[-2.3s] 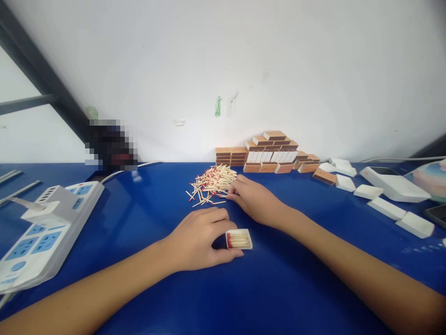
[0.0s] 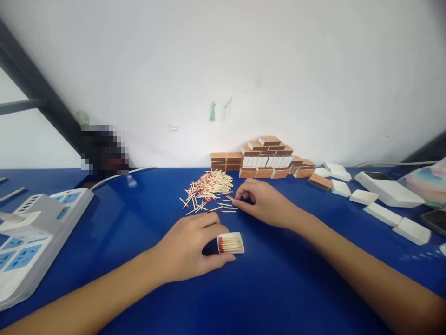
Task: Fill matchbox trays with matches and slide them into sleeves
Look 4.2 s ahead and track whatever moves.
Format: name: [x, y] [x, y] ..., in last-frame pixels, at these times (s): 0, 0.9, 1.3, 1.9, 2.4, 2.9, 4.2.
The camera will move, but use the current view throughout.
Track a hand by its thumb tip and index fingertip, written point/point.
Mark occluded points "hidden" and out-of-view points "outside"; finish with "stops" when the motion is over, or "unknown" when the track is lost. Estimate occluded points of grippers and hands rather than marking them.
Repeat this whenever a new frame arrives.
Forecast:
white matchbox tray with matches: [231, 243] [230, 243] [224, 231] [223, 227] [223, 230] stops
small bunch of matches: [229, 208] [222, 209] [224, 209] [226, 223] hidden hidden hidden
left hand: [232, 256]/[230, 240] [232, 257]/[231, 240] [226, 242]/[223, 228] [225, 237]/[222, 223] [227, 239]/[221, 227] stops
right hand: [236, 201]/[241, 203] [229, 209]/[234, 210] [234, 207]/[239, 211] [234, 219]/[238, 222] [224, 228]/[229, 228] [230, 225]/[234, 230] [229, 227]/[234, 229]

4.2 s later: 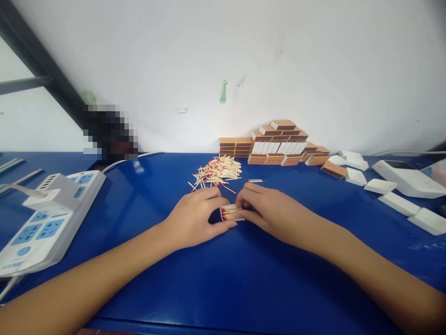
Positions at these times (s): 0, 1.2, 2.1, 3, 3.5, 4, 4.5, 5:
white matchbox tray with matches: [232, 213] [235, 217] [232, 214] [241, 226] [234, 217] [235, 217] [231, 210] [225, 201]
red-tipped match: [255, 181] [255, 181] [254, 183] [227, 191] hidden hidden hidden hidden
left hand: [235, 222]/[229, 210] [236, 226]/[230, 212] [235, 226]/[231, 210] [242, 235]/[236, 219] [239, 229]/[234, 214] [239, 227]/[232, 213] [235, 218]/[228, 207] [229, 208]/[222, 200]
right hand: [236, 209]/[241, 212] [240, 207]/[242, 210] [258, 181]/[261, 185] [233, 190]/[237, 194] [239, 193]/[240, 197] [238, 175]/[236, 177] [228, 174]/[230, 175] [239, 175]/[242, 178]

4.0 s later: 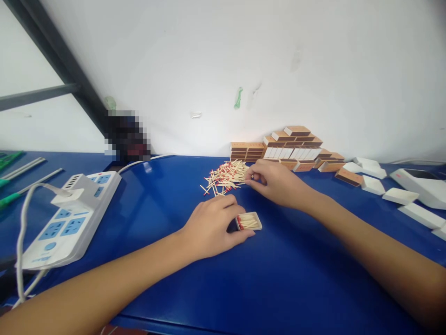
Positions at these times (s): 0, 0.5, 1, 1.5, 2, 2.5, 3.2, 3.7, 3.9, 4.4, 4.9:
white matchbox tray with matches: [249, 221] [244, 214] [238, 204] [241, 207] [243, 211] stops
small bunch of matches: hidden hidden [253, 177] [249, 198] [246, 208] hidden hidden hidden hidden hidden hidden
left hand: [253, 232]/[245, 218] [249, 222]/[241, 211] [242, 212]/[234, 203] [245, 216]/[238, 205] [248, 219]/[240, 208] [249, 223]/[242, 208] [250, 224]/[242, 208] [249, 224]/[242, 208] [250, 224]/[242, 208] [249, 225]/[243, 208] [246, 228]/[241, 206]
right hand: [250, 179]/[249, 181] [240, 178]/[241, 179] [252, 179]/[254, 182] [259, 199]/[260, 204] [256, 210]/[258, 214] [255, 206]/[259, 210] [258, 211]/[266, 216] [262, 201]/[263, 204] [257, 208]/[258, 210] [258, 206]/[261, 213] [265, 239]/[269, 235]

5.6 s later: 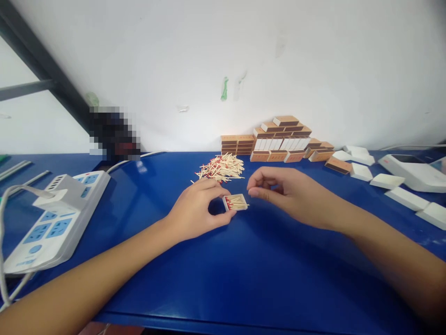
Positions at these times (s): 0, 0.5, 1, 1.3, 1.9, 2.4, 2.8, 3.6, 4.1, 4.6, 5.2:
red-tipped match: [250, 211] [240, 193] hidden hidden hidden hidden hidden hidden hidden hidden hidden
small bunch of matches: hidden hidden hidden hidden hidden hidden hidden [233, 179] [232, 191] hidden hidden
right hand: [249, 189]/[249, 194] [241, 188]/[243, 193] [243, 197]/[246, 200] [246, 200]/[250, 204] [249, 191]/[250, 194] [251, 181]/[252, 183] [242, 177]/[245, 179] [240, 178]/[242, 180] [243, 192]/[246, 195] [234, 200]/[236, 200] [242, 201]/[245, 204]

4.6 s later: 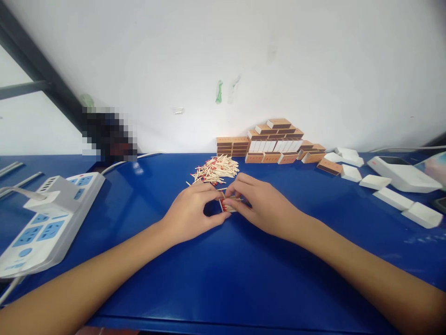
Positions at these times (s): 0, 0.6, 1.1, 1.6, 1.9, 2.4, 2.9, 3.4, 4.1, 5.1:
white matchbox tray with matches: [230, 206] [230, 207] [233, 209] [245, 228] [232, 208] [233, 208] [236, 212] [231, 206] stops
small bunch of matches: hidden hidden hidden hidden hidden hidden hidden [231, 184] [230, 199] [230, 200]
left hand: [229, 213]/[225, 205] [229, 214]/[228, 203] [229, 218]/[228, 206] [239, 238]/[240, 225] [228, 218]/[227, 206] [231, 220]/[230, 208] [233, 225]/[234, 213] [227, 214]/[226, 204] stops
right hand: [229, 201]/[230, 202] [236, 203]/[239, 205] [237, 203]/[241, 208] [228, 190]/[230, 191] [236, 189]/[239, 194] [241, 190]/[244, 194] [224, 183]/[228, 183] [240, 184]/[243, 188] [242, 200]/[242, 204] [241, 198]/[241, 203]

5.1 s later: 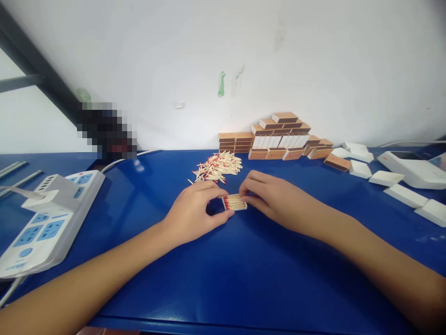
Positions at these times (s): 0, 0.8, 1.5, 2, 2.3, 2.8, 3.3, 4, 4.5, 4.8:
white matchbox tray with matches: [235, 203] [243, 214] [243, 218] [237, 207] stops
left hand: [232, 210]/[231, 199] [238, 226]/[240, 211] [238, 228]/[238, 213] [232, 215]/[231, 205] stops
right hand: [246, 196]/[246, 201] [222, 179]/[230, 179] [215, 176]/[219, 177] [241, 176]/[243, 179] [248, 182]/[249, 181] [247, 178]/[250, 181] [253, 174]/[241, 167] [245, 175]/[238, 174] [236, 183]/[231, 182] [241, 182]/[242, 185]

